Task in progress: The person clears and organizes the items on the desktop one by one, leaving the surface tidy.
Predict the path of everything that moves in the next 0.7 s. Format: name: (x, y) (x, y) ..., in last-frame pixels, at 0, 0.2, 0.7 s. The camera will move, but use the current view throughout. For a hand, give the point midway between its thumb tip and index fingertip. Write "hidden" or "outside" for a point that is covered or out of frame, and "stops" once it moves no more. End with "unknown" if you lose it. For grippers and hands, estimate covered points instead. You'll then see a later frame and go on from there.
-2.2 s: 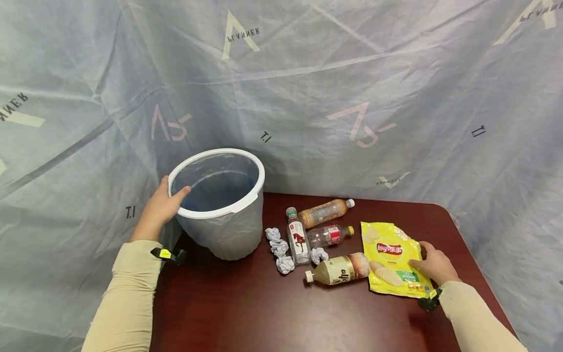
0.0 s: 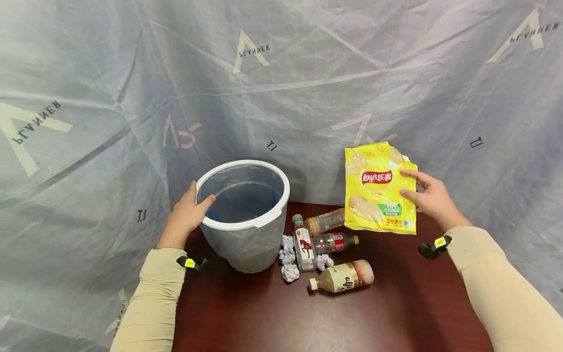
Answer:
yellow Lay's chip bag: (380, 189) (369, 175) (336, 150)
right hand: (402, 179) (392, 166) (359, 141)

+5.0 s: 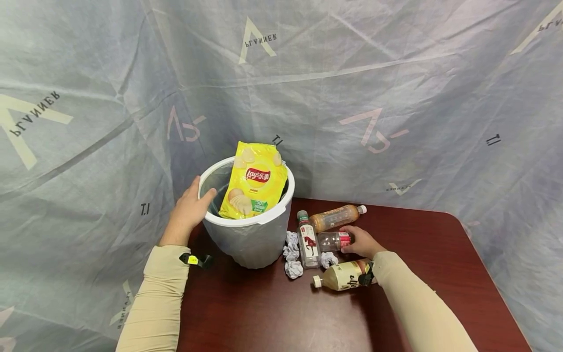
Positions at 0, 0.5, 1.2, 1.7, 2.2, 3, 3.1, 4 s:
clear bottle with red label: (338, 241) (339, 236) (344, 217) (342, 201) (338, 180) (314, 154) (312, 154) (270, 159)
right hand: (341, 241) (344, 235) (348, 217) (348, 199) (343, 178) (320, 153) (318, 153) (278, 158)

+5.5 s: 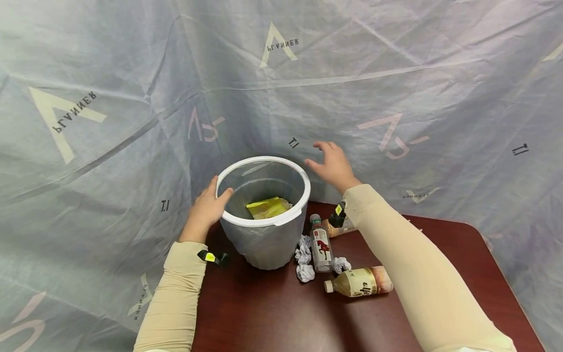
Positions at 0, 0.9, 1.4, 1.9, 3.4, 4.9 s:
orange bottle with white cap: (343, 225) (343, 225) (343, 225) (350, 223) (358, 212) (349, 145)
right hand: (310, 153) (353, 174) (346, 200) (347, 218) (358, 212) (340, 144)

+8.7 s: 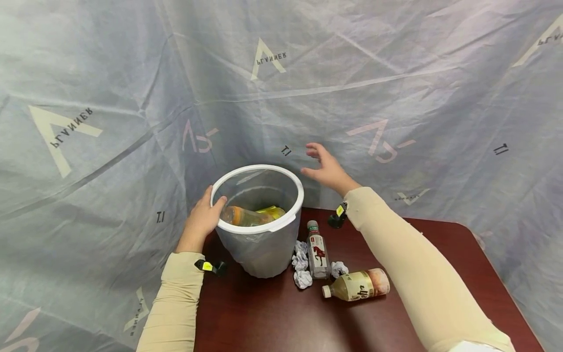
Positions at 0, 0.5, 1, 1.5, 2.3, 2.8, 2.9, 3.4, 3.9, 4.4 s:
tea bottle with cream label: (359, 286) (359, 286) (359, 286) (359, 286) (354, 287) (353, 269) (353, 264) (351, 234) (343, 207) (324, 185)
right hand: (304, 158) (339, 183) (357, 219) (363, 257) (362, 289) (361, 270) (360, 265) (360, 235) (351, 208) (334, 185)

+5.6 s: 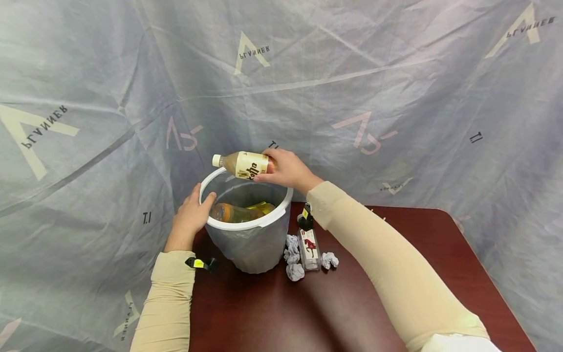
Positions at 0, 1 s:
tea bottle with cream label: (247, 165) (253, 200)
right hand: (258, 168) (270, 162)

